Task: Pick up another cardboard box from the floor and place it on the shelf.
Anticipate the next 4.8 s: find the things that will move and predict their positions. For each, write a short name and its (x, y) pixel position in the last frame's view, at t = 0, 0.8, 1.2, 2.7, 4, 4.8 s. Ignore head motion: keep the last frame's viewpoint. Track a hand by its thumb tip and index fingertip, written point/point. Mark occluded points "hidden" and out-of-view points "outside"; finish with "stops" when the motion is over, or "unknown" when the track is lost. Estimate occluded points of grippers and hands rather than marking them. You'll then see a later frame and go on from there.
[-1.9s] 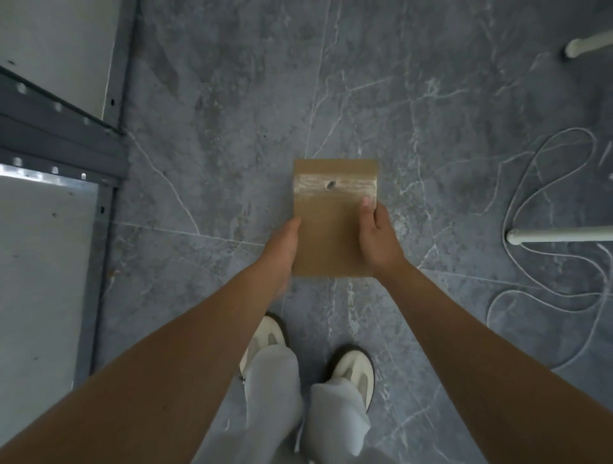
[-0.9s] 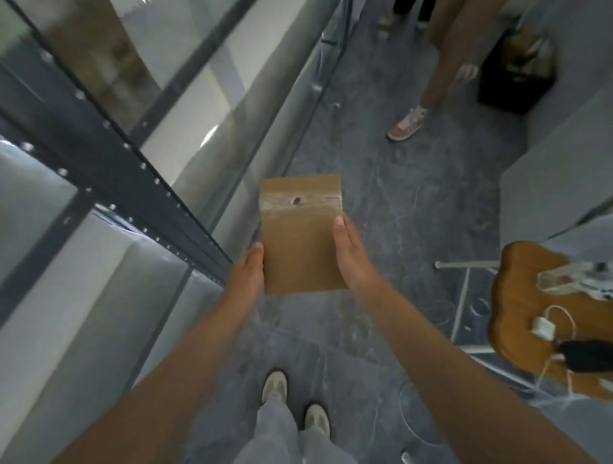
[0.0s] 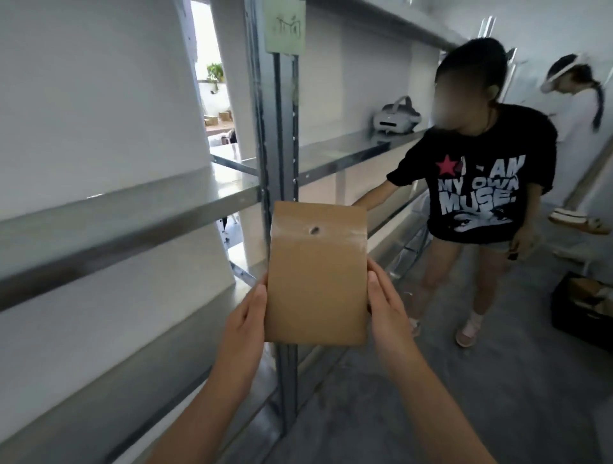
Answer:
brown cardboard box with green note: (317, 274) (51, 401) outside outside outside outside
left hand: (260, 280)/(273, 266) outside outside outside outside outside
right hand: (372, 269)/(362, 250) (134, 359)/(116, 334) outside outside outside outside

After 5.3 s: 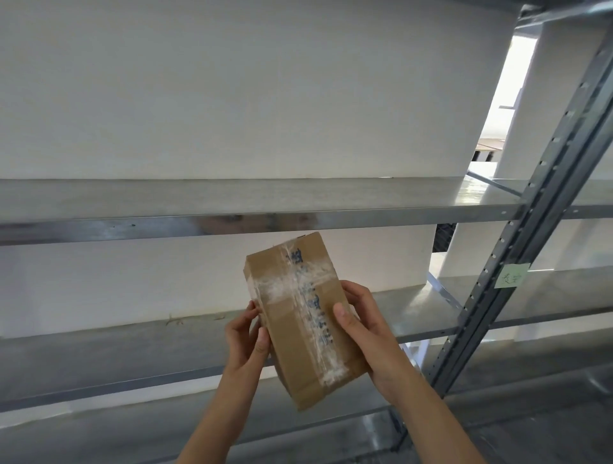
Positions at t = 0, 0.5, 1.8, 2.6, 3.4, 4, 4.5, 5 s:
brown cardboard box with green note: (306, 319) (302, 313) (310, 318) (309, 321) (309, 298) (300, 303) (325, 322) (287, 377)
left hand: (269, 328)/(260, 310) (251, 310)/(271, 305) (262, 304)/(276, 290) (261, 315)/(287, 314) (260, 315)/(269, 293) (249, 331)/(267, 311) (250, 349)/(262, 314) (202, 443)/(222, 383)
right hand: (335, 307)/(331, 285) (338, 312)/(331, 288) (342, 287)/(329, 278) (325, 286)/(323, 261) (360, 266)/(344, 256) (352, 276)/(343, 249) (388, 287)/(374, 254) (359, 324)/(341, 287)

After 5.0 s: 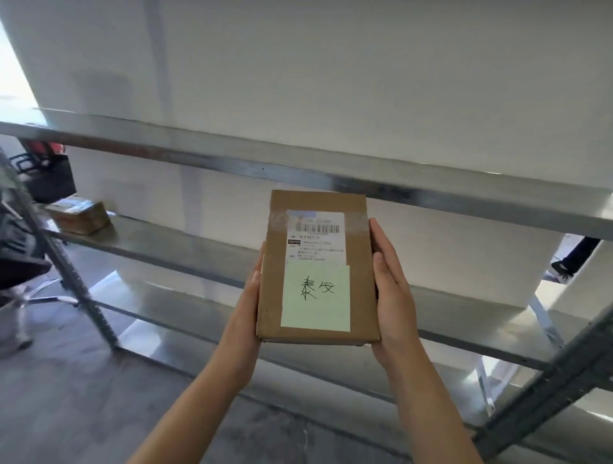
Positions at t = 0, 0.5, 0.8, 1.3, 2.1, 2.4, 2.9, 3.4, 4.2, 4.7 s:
brown cardboard box with green note: (318, 268) (88, 292) outside outside outside outside outside outside outside outside
left hand: (262, 279)/(282, 262) (7, 327)/(33, 289) outside outside outside outside outside outside outside outside
right hand: (377, 251)/(371, 222) (149, 252)/(138, 224) outside outside outside outside outside outside outside outside

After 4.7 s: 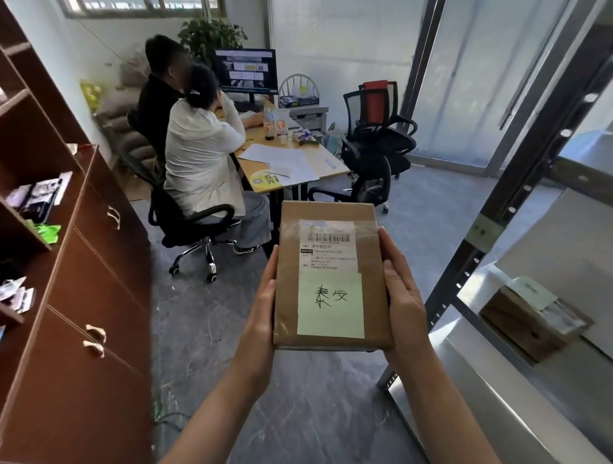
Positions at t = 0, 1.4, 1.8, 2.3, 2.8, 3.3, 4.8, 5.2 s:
brown cardboard box with green note: (331, 276) (435, 199) (497, 212) outside outside outside outside outside
left hand: (272, 280)/(280, 249) (388, 184)/(407, 165) (447, 187)/(474, 172) (569, 152)/(593, 130) outside outside outside outside
right hand: (387, 264)/(381, 232) (495, 200)/(502, 170) (581, 222)/(593, 187) outside outside outside outside outside

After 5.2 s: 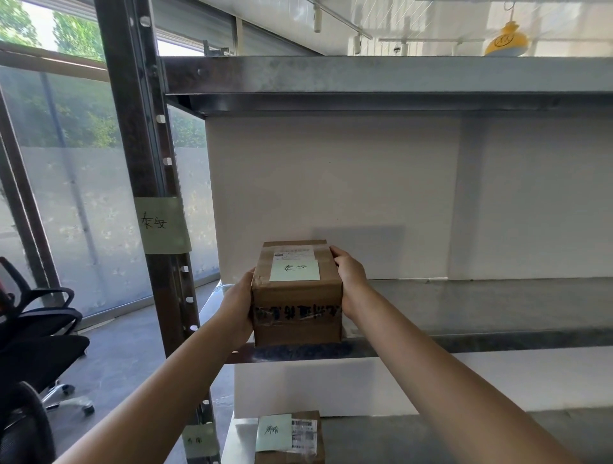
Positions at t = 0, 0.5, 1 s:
left hand: (259, 271)/(276, 276) (249, 277)/(267, 278) (234, 283)/(249, 279)
right hand: (335, 267)/(313, 252) (341, 266)/(324, 262) (350, 258)/(336, 263)

